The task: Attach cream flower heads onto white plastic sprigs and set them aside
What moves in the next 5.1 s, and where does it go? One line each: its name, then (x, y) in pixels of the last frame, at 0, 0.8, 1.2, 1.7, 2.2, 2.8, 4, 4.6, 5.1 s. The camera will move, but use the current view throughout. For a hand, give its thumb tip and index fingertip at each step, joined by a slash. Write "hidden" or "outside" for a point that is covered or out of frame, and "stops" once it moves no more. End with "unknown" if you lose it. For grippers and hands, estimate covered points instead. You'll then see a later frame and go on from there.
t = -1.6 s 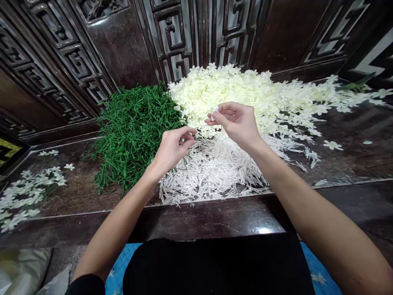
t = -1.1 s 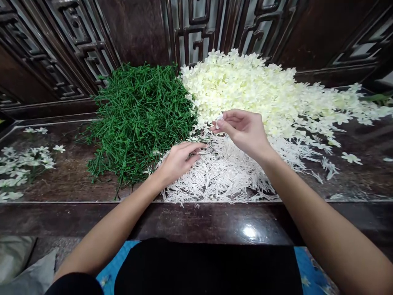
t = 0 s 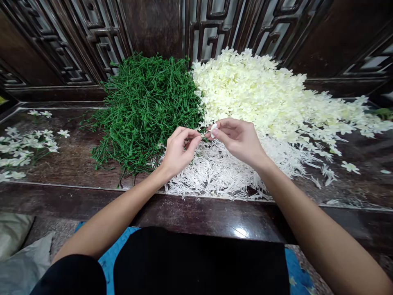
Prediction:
cream flower head with white center: (213, 129) (208, 132) (206, 134) (205, 135) (204, 137) (206, 137) (206, 139) (204, 141) (204, 143)
right hand: (209, 134)/(210, 134) (203, 138)/(203, 136) (203, 139)/(200, 138) (205, 139)/(200, 140) (208, 139)/(198, 143) (208, 138)/(201, 143) (207, 140)/(204, 146) (211, 140)/(203, 148) (206, 142)/(199, 150)

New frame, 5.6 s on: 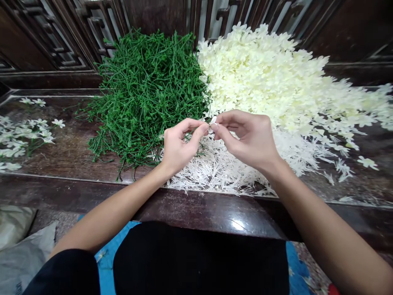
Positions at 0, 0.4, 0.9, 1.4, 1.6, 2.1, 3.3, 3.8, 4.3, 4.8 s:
green plastic sprig: (208, 130) (197, 132) (198, 133) (199, 131) (200, 129) (201, 128) (203, 135) stops
cream flower head with white center: (212, 126) (205, 114) (185, 114) (193, 116) (186, 112) (185, 114) (191, 118) (188, 117) stops
left hand: (209, 127)/(209, 129) (197, 122)/(198, 114) (202, 133)/(207, 129) (215, 136)/(213, 129) (209, 128)/(208, 125) (206, 129)/(204, 125) (213, 135)/(212, 130) (215, 134)/(213, 129) (218, 132)/(211, 129) (212, 133)/(211, 128)
right hand: (211, 129)/(211, 131) (256, 90)/(255, 89) (229, 122)/(226, 124) (209, 134)/(213, 124) (218, 122)/(214, 119) (214, 144)/(212, 136) (209, 138)/(217, 129) (209, 136)/(217, 129) (214, 136)/(218, 123) (210, 138)/(210, 134)

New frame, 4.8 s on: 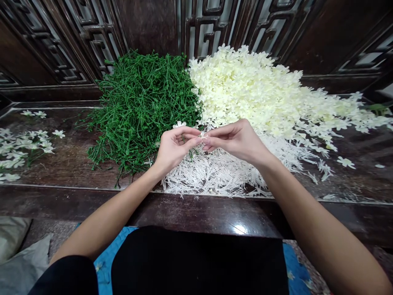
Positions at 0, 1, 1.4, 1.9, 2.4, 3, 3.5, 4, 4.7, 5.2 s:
cream flower head with white center: (179, 125) (178, 121) (179, 121) (181, 125) (181, 124) (169, 113) (181, 116) (184, 115) (185, 120) (185, 120)
cream flower head with white center: (203, 136) (203, 133) (203, 134) (205, 136) (207, 136) (207, 134) (205, 138) (209, 130) (211, 126) (208, 129)
left hand: (203, 140)/(202, 136) (197, 134)/(198, 136) (198, 135)/(199, 136) (203, 139)/(203, 139) (201, 138)/(202, 139) (208, 141)/(192, 130) (199, 143)/(192, 135) (205, 141)/(198, 135) (195, 135)/(199, 136) (195, 136)/(199, 137)
right hand: (201, 145)/(201, 141) (206, 147)/(202, 122) (204, 140)/(201, 139) (206, 140)/(202, 143) (200, 148)/(195, 130) (205, 147)/(203, 140) (202, 147)/(200, 139) (204, 142)/(203, 135) (207, 135)/(206, 129) (205, 138)/(203, 134)

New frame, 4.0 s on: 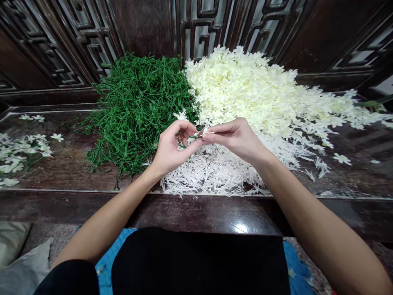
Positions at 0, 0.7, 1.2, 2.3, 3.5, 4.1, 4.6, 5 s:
cream flower head with white center: (181, 116) (182, 121) (182, 121) (187, 125) (184, 125) (187, 125) (182, 127) (184, 129)
cream flower head with white center: (206, 130) (207, 126) (205, 129) (204, 136) (202, 136) (204, 134) (201, 137) (200, 139)
left hand: (202, 141)/(196, 135) (193, 136)/(196, 136) (193, 136)/(196, 138) (194, 139)/(198, 139) (193, 140)/(197, 141) (196, 139)/(199, 138) (193, 141)/(198, 142) (192, 141)/(197, 144)
right hand: (201, 142)/(201, 135) (204, 135)/(203, 129) (202, 138)/(200, 134) (201, 142)/(198, 139) (202, 141)/(198, 145) (202, 140)/(201, 138) (199, 143)/(199, 144) (201, 144)/(199, 148)

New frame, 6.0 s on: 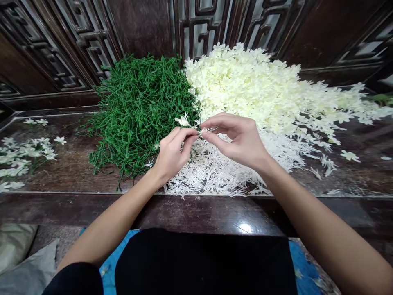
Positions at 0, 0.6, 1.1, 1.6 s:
green plastic sprig: (195, 133) (194, 136) (184, 129) hidden
cream flower head with white center: (183, 120) (187, 126) (175, 116) hidden
cream flower head with white center: (202, 129) (199, 134) (192, 117) hidden
left hand: (195, 136)/(198, 136) (195, 140)/(198, 141) (183, 126)/(187, 124) (36, 146)/(15, 157)
right hand: (203, 135)/(198, 131) (202, 139)/(203, 134) (227, 106)/(226, 110) (209, 139)/(206, 146)

